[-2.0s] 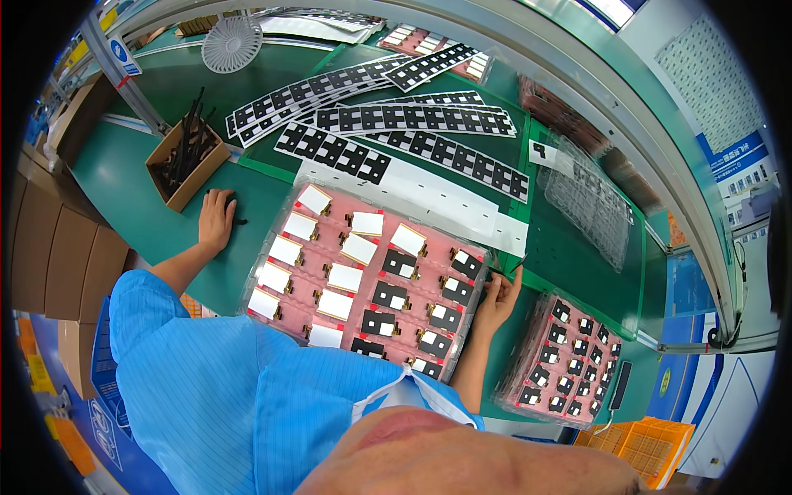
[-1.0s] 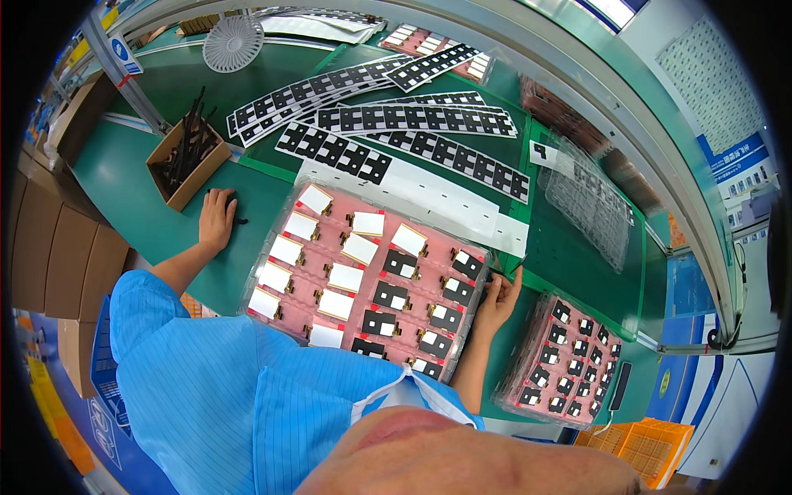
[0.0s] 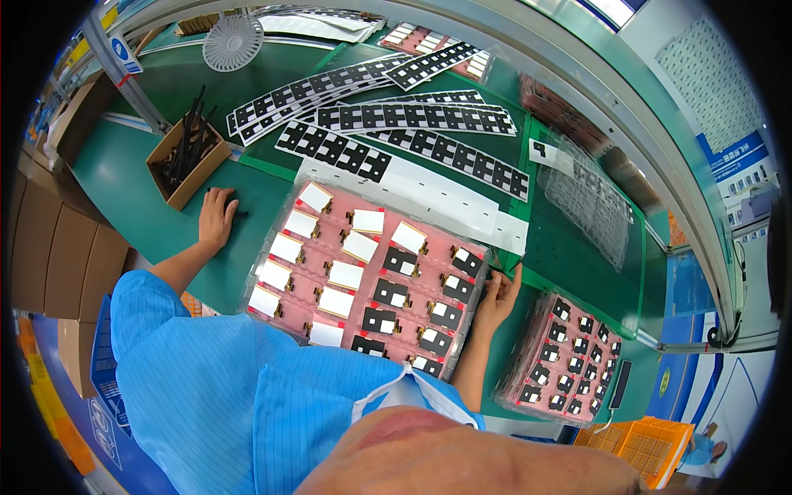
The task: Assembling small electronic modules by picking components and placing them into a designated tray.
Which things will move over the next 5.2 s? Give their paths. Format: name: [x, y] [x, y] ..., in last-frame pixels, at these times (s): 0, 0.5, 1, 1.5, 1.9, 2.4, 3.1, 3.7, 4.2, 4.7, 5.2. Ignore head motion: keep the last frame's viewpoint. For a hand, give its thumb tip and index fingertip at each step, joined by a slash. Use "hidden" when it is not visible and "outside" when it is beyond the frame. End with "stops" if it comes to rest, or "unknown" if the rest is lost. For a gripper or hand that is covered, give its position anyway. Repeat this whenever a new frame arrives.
black die-cut adhesive film: [519, 260] [513, 266] [460, 261] [414, 234] [411, 233] [404, 233] [404, 234] [406, 233] [404, 235] [401, 239] [410, 234]
left hand: [229, 199]/[229, 186] [208, 190]/[203, 176] [326, 175]/[333, 166] [381, 238]/[399, 218] [383, 241]/[395, 220] [384, 247]/[401, 218] [384, 247]/[403, 217] [384, 240]/[399, 216] stops
right hand: [497, 275]/[520, 264] [504, 278]/[517, 269] [475, 255]/[477, 250] [419, 226]/[421, 229] [414, 224]/[417, 227] [408, 224]/[412, 226] [410, 224]/[414, 224] [411, 224]/[417, 226] [412, 228]/[421, 221] [409, 234]/[418, 228] [414, 224]/[417, 225]

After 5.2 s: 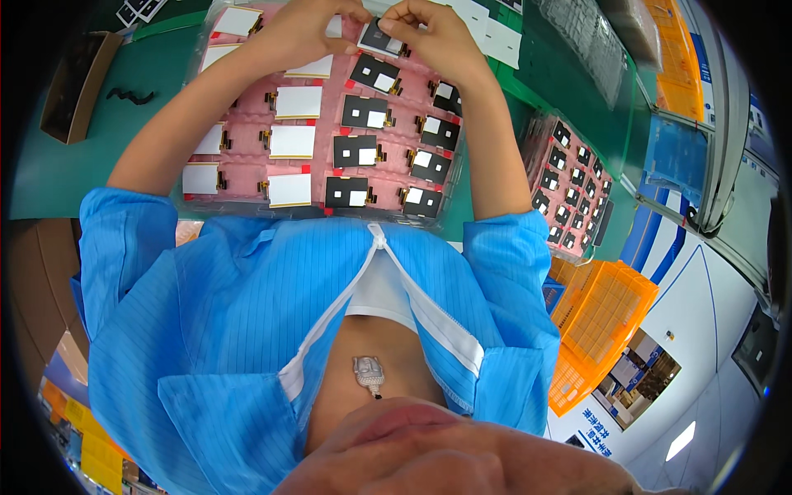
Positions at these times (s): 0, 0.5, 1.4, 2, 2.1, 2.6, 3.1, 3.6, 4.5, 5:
black die-cut adhesive film: hidden hidden hidden outside outside outside [372, 51] [352, 31] [306, 187] [301, 184]
left hand: [346, 53]/[358, 25] [350, 57]/[364, 25] [346, 44]/[371, 17] outside outside outside [301, 2]/outside [297, 42]/[298, 19] [281, 206]/[279, 170] [276, 204]/[276, 160]
right hand: [377, 28]/[380, 29] [370, 30]/[375, 34] [368, 36]/[392, 29] outside outside outside [385, 37]/[389, 34] [361, 27]/[371, 23] [317, 179]/[320, 167] [311, 175]/[312, 166]

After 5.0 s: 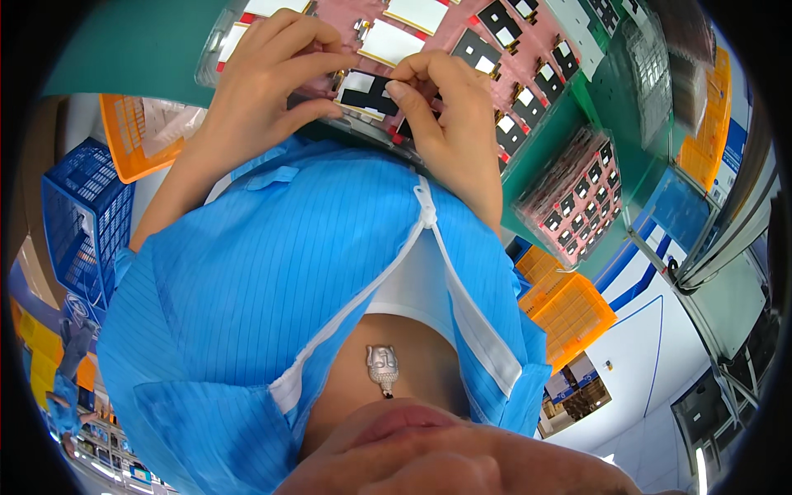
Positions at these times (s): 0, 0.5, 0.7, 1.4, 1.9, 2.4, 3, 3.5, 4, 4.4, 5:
left hand: [323, 111]/[352, 60] [318, 115]/[348, 64] [322, 111]/[351, 59] [317, 115]/[344, 60] [320, 110]/[346, 59] [321, 112]/[344, 59] [311, 107]/[340, 60] outside outside outside unknown
right hand: [388, 91]/[394, 82] [385, 96]/[394, 88] [389, 91]/[397, 84] [386, 93]/[394, 88] [383, 94]/[392, 89] [377, 96]/[390, 82] outside outside outside outside outside

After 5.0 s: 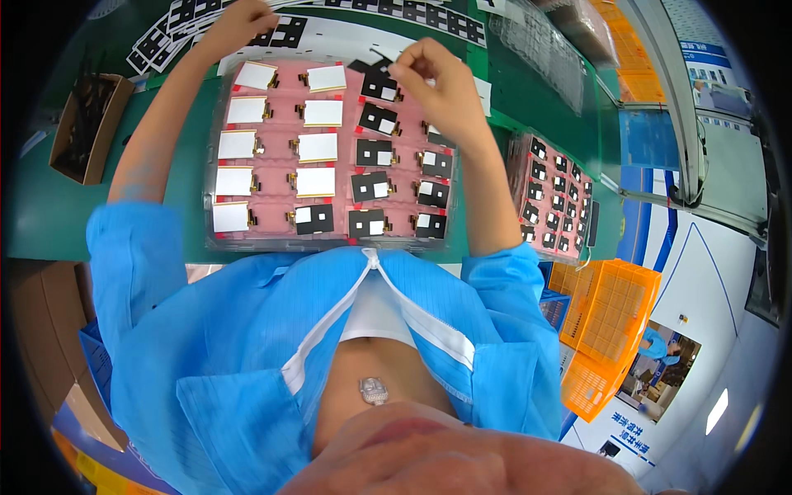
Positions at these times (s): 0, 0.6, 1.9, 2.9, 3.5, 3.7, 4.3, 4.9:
black die-cut adhesive film: [374, 69] [354, 163] [326, 178] stops
left hand: [259, 23]/[250, 26] [251, 211]/[254, 198] [292, 189]/[305, 154] [290, 189]/[302, 154] [291, 188]/[303, 153] [290, 189]/[301, 155] [289, 198]/[301, 159] [285, 54]/[303, 19]
right hand: [381, 68]/[393, 65] [371, 157]/[373, 143] [342, 166]/[335, 159] [338, 169]/[332, 161] [337, 168]/[333, 160] [335, 175]/[332, 163] [340, 165]/[341, 158] [315, 42]/[316, 27]

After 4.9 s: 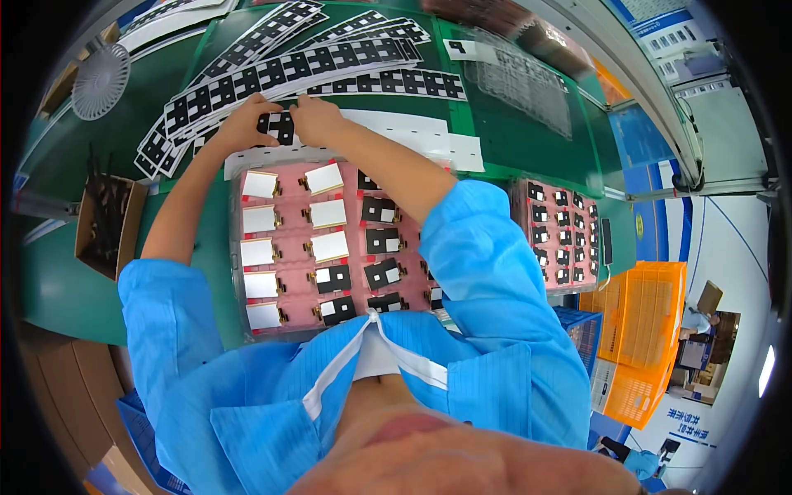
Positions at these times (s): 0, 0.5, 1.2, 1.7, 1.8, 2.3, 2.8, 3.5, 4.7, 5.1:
black die-cut adhesive film: [281, 127] [280, 130] [352, 180] [333, 231] [326, 236] [330, 236] [328, 239] stops
left hand: [273, 149]/[282, 111] [271, 152]/[278, 115] [247, 134]/[246, 121] [301, 256]/[301, 225] [296, 261]/[297, 229] [301, 257]/[300, 229] [309, 261]/[298, 234] [315, 257]/[308, 225] [317, 267]/[309, 234] unknown
right hand: [298, 131]/[295, 115] [286, 131]/[289, 121] [355, 168]/[359, 161] [339, 221]/[339, 209] [330, 225]/[331, 213] [333, 226]/[333, 216] [344, 221]/[343, 216] [335, 231]/[338, 225] stops

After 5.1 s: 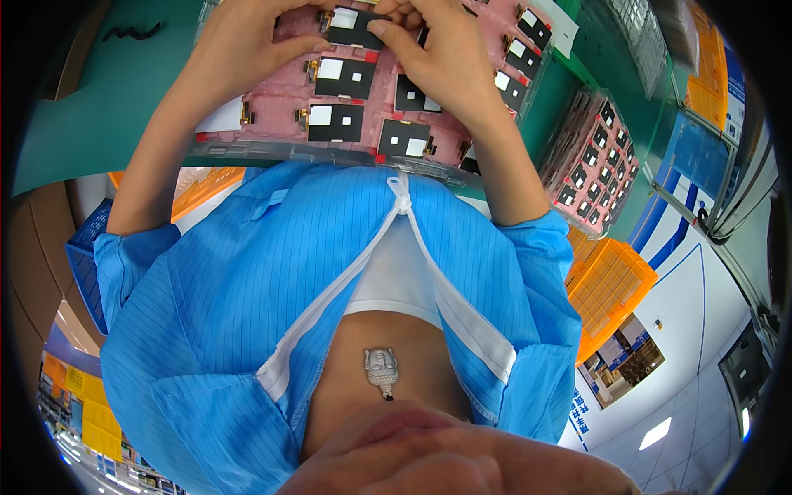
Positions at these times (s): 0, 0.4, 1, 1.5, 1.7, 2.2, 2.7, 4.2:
right hand: [378, 28]/[388, 15] [375, 23]/[390, 8] outside outside outside outside outside outside

